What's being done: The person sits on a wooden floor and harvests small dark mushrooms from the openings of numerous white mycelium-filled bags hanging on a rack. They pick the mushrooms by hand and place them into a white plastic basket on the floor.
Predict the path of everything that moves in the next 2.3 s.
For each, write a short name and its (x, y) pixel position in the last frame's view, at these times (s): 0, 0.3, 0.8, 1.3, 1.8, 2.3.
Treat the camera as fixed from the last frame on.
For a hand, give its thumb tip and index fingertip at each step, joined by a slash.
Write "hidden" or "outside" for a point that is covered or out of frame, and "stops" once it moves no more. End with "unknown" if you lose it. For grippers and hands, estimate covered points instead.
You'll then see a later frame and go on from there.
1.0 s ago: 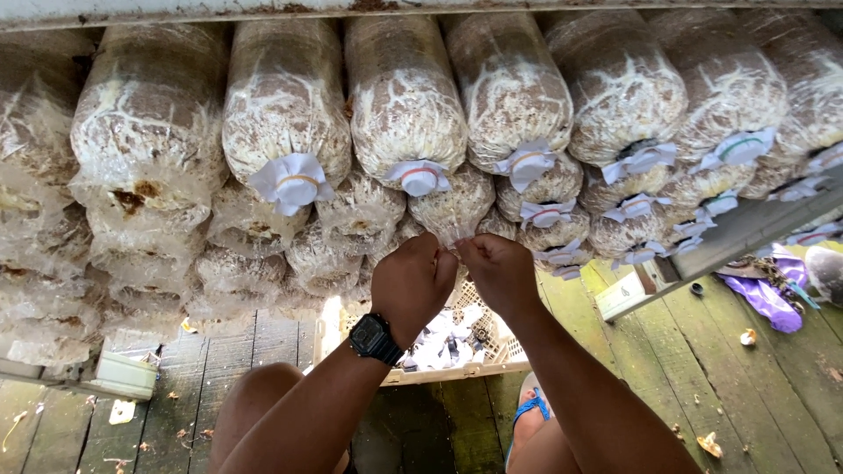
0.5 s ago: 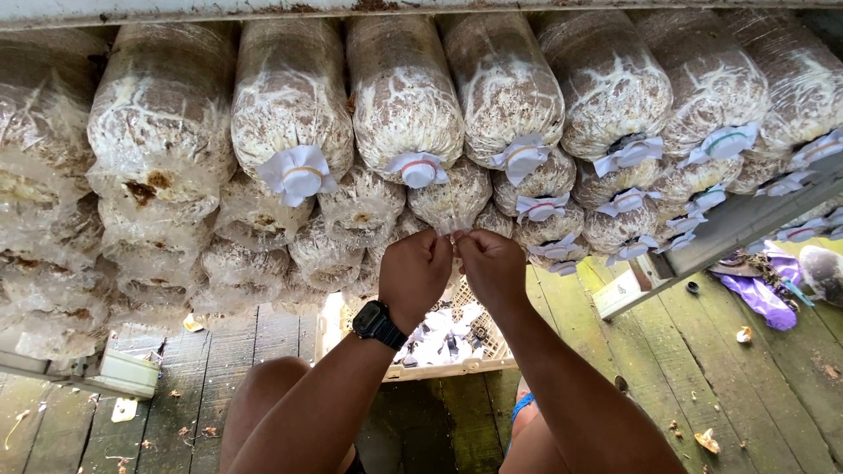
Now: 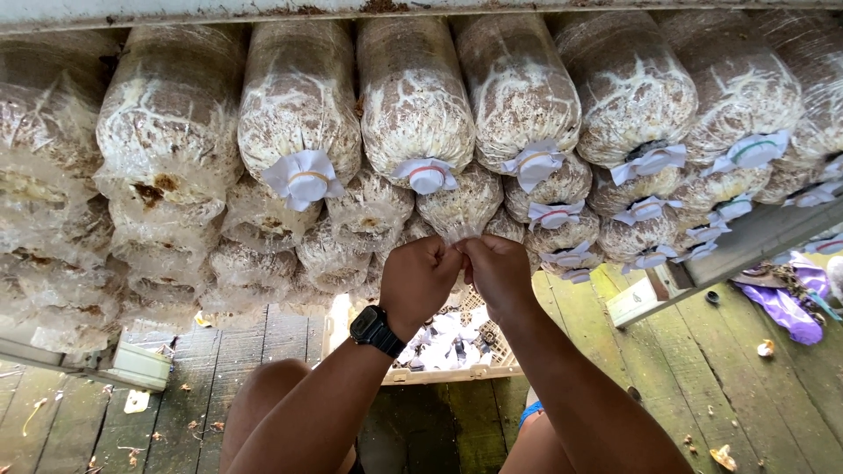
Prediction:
left hand: (453, 245)/(440, 272) (451, 250)/(437, 274) (454, 245)/(443, 271) (454, 246)/(438, 257) (457, 231)/(461, 220) (455, 233)/(461, 224)
right hand: (465, 242)/(461, 260) (469, 249)/(465, 268) (465, 245)/(465, 252) (477, 247)/(473, 250) (482, 231)/(478, 229) (478, 234)/(478, 223)

